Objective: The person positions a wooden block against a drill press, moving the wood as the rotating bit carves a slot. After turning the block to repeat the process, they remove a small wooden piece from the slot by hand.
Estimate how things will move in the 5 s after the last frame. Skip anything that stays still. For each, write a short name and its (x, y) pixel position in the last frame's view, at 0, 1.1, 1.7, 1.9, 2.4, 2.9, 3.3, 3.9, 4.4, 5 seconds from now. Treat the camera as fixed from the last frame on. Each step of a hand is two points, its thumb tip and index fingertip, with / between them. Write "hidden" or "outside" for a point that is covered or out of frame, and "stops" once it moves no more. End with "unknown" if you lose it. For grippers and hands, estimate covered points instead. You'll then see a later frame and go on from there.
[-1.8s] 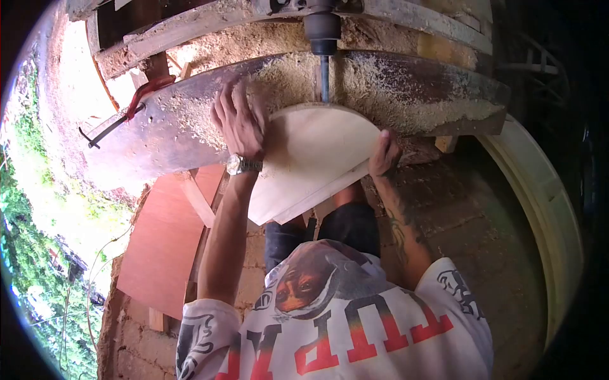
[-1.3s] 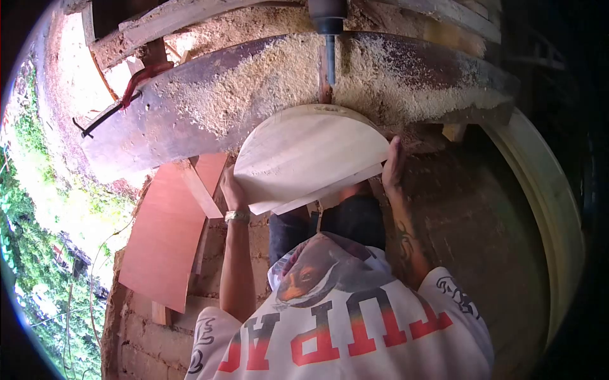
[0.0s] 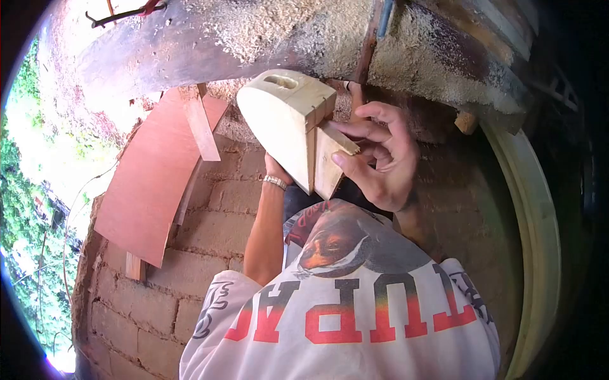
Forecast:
semicircular pale wooden block: (290, 128) (309, 158) (322, 176) (325, 169) (368, 117) (368, 109) (374, 103) (370, 109) (369, 106) (367, 100)
left hand: (273, 139)/(293, 130) (196, 158)/(211, 161) (213, 154)/(234, 158) (217, 148)/(235, 152) (279, 99)/(293, 110) (274, 79)/(276, 93) (274, 65)/(270, 85) (270, 69)/(266, 86) (269, 72)/(269, 87) (267, 77)/(283, 90)
right hand: (338, 155)/(358, 106) (387, 141)/(374, 137) (397, 143)/(396, 158) (404, 142)/(400, 157) (448, 130)/(427, 122) (436, 123)/(415, 120) (433, 112)/(422, 107) (447, 116)/(417, 109) (439, 114)/(417, 110) (438, 108)/(423, 113)

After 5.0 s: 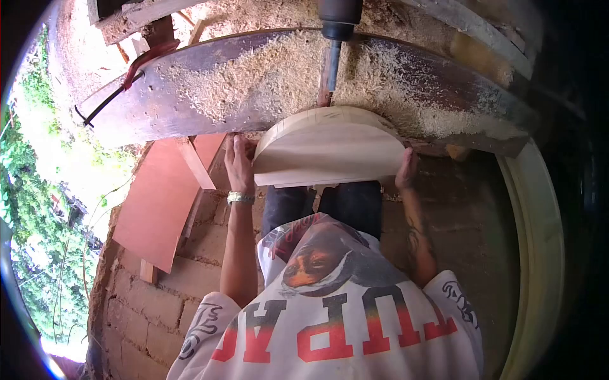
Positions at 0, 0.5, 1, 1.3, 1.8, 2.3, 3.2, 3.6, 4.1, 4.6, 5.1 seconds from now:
semicircular pale wooden block: (328, 148) (329, 149) (324, 152) (323, 150) (338, 145) (333, 141) (334, 135) stops
left hand: (234, 137)/(251, 144) (257, 190)/(268, 188) (236, 155)/(263, 162) (227, 155)/(254, 152) (279, 92)/(267, 73) (290, 78)/(270, 47) (291, 77)/(275, 30) (291, 78)/(277, 28) (291, 75)/(277, 26) (297, 80)/(276, 28) (293, 77)/(275, 27)
right hand: (410, 147)/(398, 149) (413, 151)/(404, 148) (414, 148)/(403, 143) (416, 150)/(407, 144) (417, 152)/(407, 150) (402, 149)/(392, 147) (407, 145)/(398, 155) (409, 147)/(398, 154) (410, 148)/(393, 153) (410, 149)/(398, 160) (411, 154)/(399, 162)

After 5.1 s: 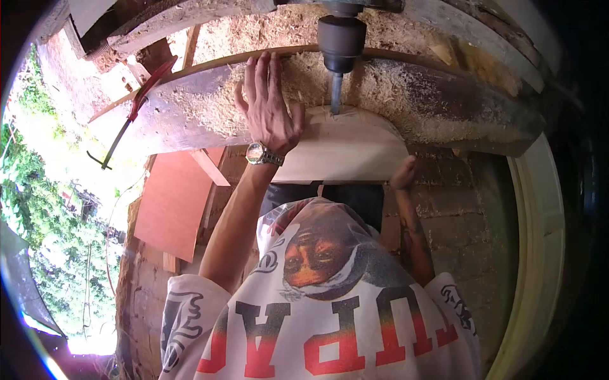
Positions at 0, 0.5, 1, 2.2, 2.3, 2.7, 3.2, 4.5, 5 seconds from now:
semicircular pale wooden block: (340, 146) (343, 147) (346, 143) (352, 137) (349, 137) (338, 133) (333, 139) (336, 132) (329, 143)
left hand: (296, 104)/(273, 53) (292, 100)/(271, 55) (292, 95)/(276, 52) (288, 87)/(277, 59) (288, 87)/(274, 59) (282, 75)/(262, 52) (284, 92)/(266, 51) (278, 71)/(273, 64) (275, 82)/(258, 50)
right hand: (412, 157)/(401, 162) (413, 156)/(402, 151) (416, 154)/(405, 160) (427, 146)/(423, 136) (426, 145)/(423, 137) (417, 137)/(411, 138) (410, 141)/(405, 142) (416, 131)/(410, 136) (404, 142)/(402, 139)

